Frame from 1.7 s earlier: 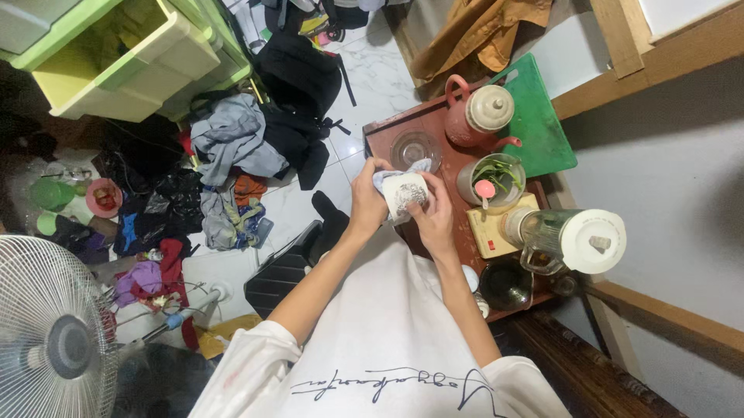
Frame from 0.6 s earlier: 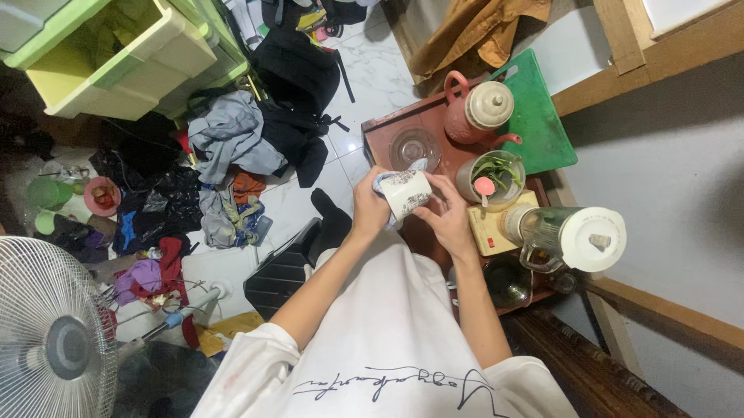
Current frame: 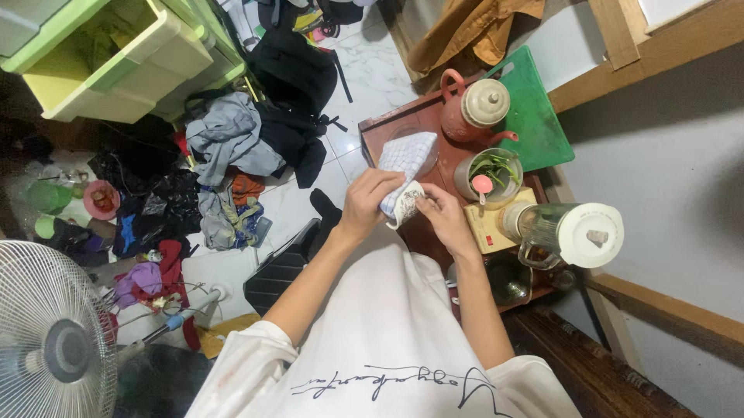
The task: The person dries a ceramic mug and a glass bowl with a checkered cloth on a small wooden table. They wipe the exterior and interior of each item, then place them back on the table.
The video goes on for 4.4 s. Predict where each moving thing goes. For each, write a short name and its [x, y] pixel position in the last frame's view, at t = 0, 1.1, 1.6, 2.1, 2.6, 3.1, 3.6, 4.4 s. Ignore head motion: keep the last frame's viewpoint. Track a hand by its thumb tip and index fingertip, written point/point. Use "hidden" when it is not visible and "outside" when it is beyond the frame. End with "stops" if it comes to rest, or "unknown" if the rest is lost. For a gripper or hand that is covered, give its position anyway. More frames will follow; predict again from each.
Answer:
blue and white checkered cloth: [403, 163] [382, 184] [401, 235] [386, 185] [389, 231] [384, 229] [394, 179] [401, 168]
left hand: [400, 197]/[400, 179] [397, 190]/[391, 179] [402, 200]/[403, 187] [391, 184]/[388, 176] [396, 194]/[395, 186] [399, 201]/[404, 190] [390, 191]/[390, 173] [395, 194]/[390, 170]
right hand: [417, 200]/[410, 190] [407, 216]/[415, 177] [405, 221]/[411, 182] [417, 203]/[415, 179] [405, 219]/[421, 175] [409, 221]/[423, 180] [417, 219]/[426, 181] [433, 200]/[423, 191]

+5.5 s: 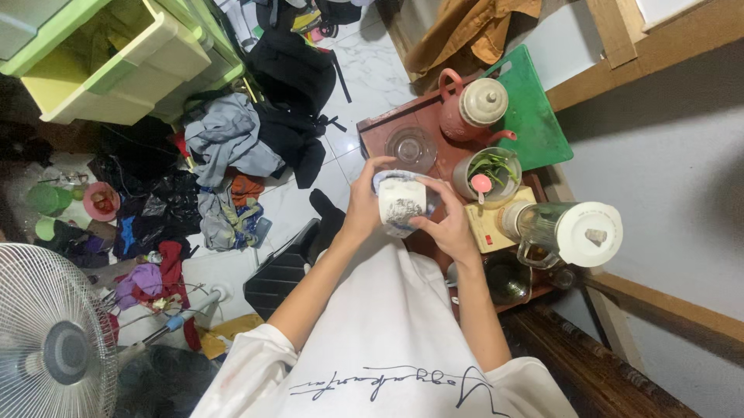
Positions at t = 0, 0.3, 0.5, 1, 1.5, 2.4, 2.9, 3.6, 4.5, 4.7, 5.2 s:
white patterned ceramic mug: [402, 203] [401, 200] [399, 200] [399, 203] [409, 202] [418, 197] [440, 182] [457, 179] [440, 181] [432, 175] [426, 182]
blue and white checkered cloth: [395, 179] [396, 238] [391, 239] [384, 235] [388, 234] [388, 220] [381, 189] [375, 183] [389, 172] stops
left hand: [405, 191]/[391, 160] [405, 200]/[403, 180] [402, 210]/[402, 187] [397, 198]/[400, 184] [401, 199]/[400, 184] [401, 198]/[402, 189] [379, 179]/[371, 172] [363, 192]/[364, 180] [376, 178]/[377, 168] [388, 183]/[387, 175] [403, 185]/[394, 154]
right hand: [407, 221]/[419, 182] [405, 225]/[418, 182] [407, 225]/[417, 183] [404, 229]/[415, 186] [411, 227]/[424, 185] [424, 217]/[428, 182] [464, 203]/[457, 168] [482, 203]/[472, 172] [460, 202]/[459, 170] [447, 201]/[451, 168] [441, 205]/[445, 173]

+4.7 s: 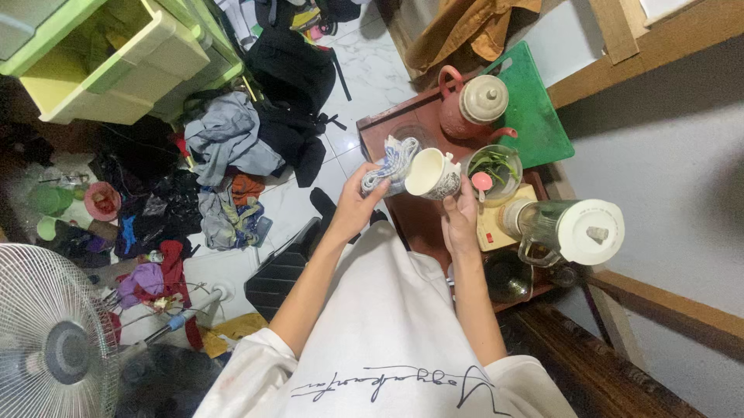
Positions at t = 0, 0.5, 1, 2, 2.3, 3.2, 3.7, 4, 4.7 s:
white patterned ceramic mug: [432, 174] [426, 181] [429, 180] [448, 176] [443, 176] [423, 186] [425, 189] [432, 195] [435, 200]
blue and white checkered cloth: [391, 166] [390, 172] [390, 184] [354, 153] [363, 162] [402, 165] [402, 155] [413, 151] [416, 163]
left hand: [389, 182]/[388, 174] [403, 184]/[394, 153] [388, 175]/[379, 164] [312, 156]/[309, 152] [349, 166]/[349, 159] [398, 185]/[415, 180] [399, 204]/[409, 193] [416, 229]/[423, 210] [423, 236]/[431, 214]
right hand: [448, 199]/[452, 166] [442, 204]/[446, 171] [445, 203]/[451, 172] [462, 199]/[468, 169] [456, 199]/[463, 169] [421, 210]/[442, 170] [436, 202]/[437, 178] [455, 190]/[435, 183] [455, 186]/[429, 194]

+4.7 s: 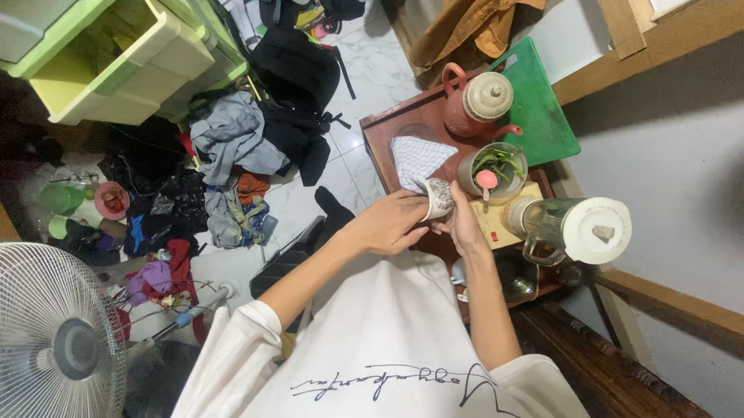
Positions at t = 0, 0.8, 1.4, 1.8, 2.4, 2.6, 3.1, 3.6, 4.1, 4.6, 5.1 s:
white patterned ceramic mug: [437, 199] [439, 196] [420, 186] [421, 188] [448, 178] [461, 177] [426, 182] [435, 188] [435, 192] [435, 189] [428, 199]
blue and white checkered cloth: [417, 161] [425, 167] [403, 170] [403, 163] [400, 178] [400, 167] [400, 203] [404, 197] [408, 194] [422, 142] [414, 179]
left hand: [424, 234]/[433, 213] [423, 222]/[430, 208] [384, 167]/[414, 177] [383, 168]/[415, 178] [378, 170]/[394, 163] [377, 169]/[391, 162] [384, 182]/[399, 175] [392, 201]/[406, 188] [397, 203]/[412, 190] [410, 214]/[420, 185] [423, 214]/[415, 168]
right hand: [457, 185]/[430, 193] [462, 185]/[435, 190] [423, 210]/[439, 170] [423, 211]/[439, 170] [447, 200]/[474, 169] [474, 208]/[481, 171] [422, 211]/[451, 172] [425, 211]/[463, 159] [461, 190]/[455, 179] [450, 193]/[451, 196] [448, 209]/[443, 212]

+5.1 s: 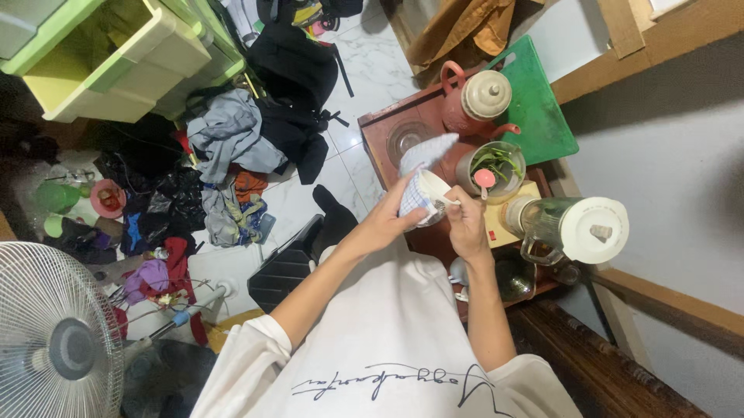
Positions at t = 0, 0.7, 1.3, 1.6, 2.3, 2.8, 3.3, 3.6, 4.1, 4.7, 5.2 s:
white patterned ceramic mug: [431, 196] [426, 191] [415, 193] [412, 195] [420, 193] [426, 203] [453, 179] [437, 146] [422, 128] stops
blue and white checkered cloth: [417, 176] [412, 190] [398, 218] [397, 220] [399, 214] [398, 206] [371, 190] [365, 162] [352, 162] [356, 149] [395, 195]
left hand: [427, 211]/[419, 165] [420, 200]/[413, 170] [396, 177]/[415, 184] [396, 178]/[415, 186] [404, 193]/[414, 182] [412, 208]/[417, 191] [383, 164]/[372, 171] [376, 139]/[373, 140] [366, 138]/[363, 136] [373, 123]/[372, 131] [435, 178]/[435, 180]
right hand: [452, 206]/[446, 210] [443, 194]/[436, 199] [438, 197]/[428, 206] [435, 199]/[425, 206] [435, 199]/[434, 204] [439, 189]/[441, 200] [456, 187]/[454, 190] [424, 156]/[426, 154] [408, 138]/[413, 135] [407, 133]/[424, 129] [400, 201]/[405, 201]

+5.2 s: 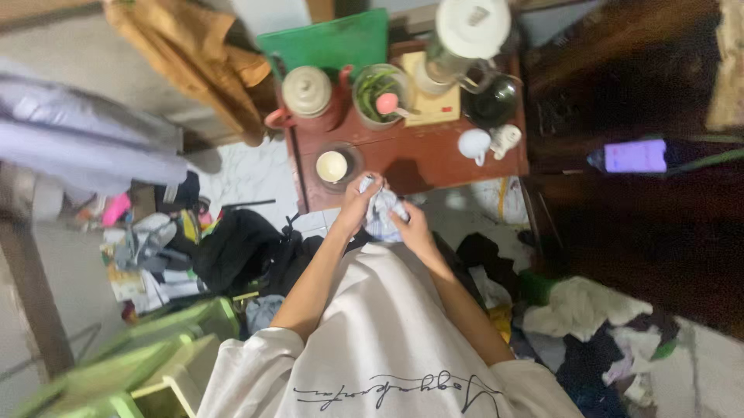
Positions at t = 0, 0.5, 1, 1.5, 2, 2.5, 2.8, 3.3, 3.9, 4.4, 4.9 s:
white patterned ceramic mug: [332, 167] [332, 167] [332, 167] [332, 167] [332, 167] [332, 167] [332, 167] [332, 167] [332, 167] [347, 143] [354, 141]
blue and white checkered cloth: [382, 212] [422, 142] [410, 132] stops
pink teapot with cream lid: [310, 101] [310, 101] [310, 101] [310, 101] [310, 101] [296, 99] [288, 110] [283, 164] [298, 186] [294, 170] [309, 161]
left hand: [380, 181]/[382, 180] [388, 166]/[375, 157] [360, 187]/[361, 187] [310, 196]/[305, 189] [283, 152]/[269, 145] [270, 125]/[269, 123] [262, 140]/[264, 143] [266, 196]/[269, 199] [298, 200]/[291, 200] [300, 186]/[292, 185] [318, 174]/[311, 174]
right hand: [390, 213]/[391, 207] [417, 170]/[442, 151] [424, 204]/[437, 189] [375, 167]/[381, 150] [365, 107]/[375, 102] [360, 121]/[358, 120] [380, 138]/[371, 132] [371, 158]/[371, 146] [368, 163]/[368, 144] [365, 159]/[356, 127] [367, 156]/[347, 123]

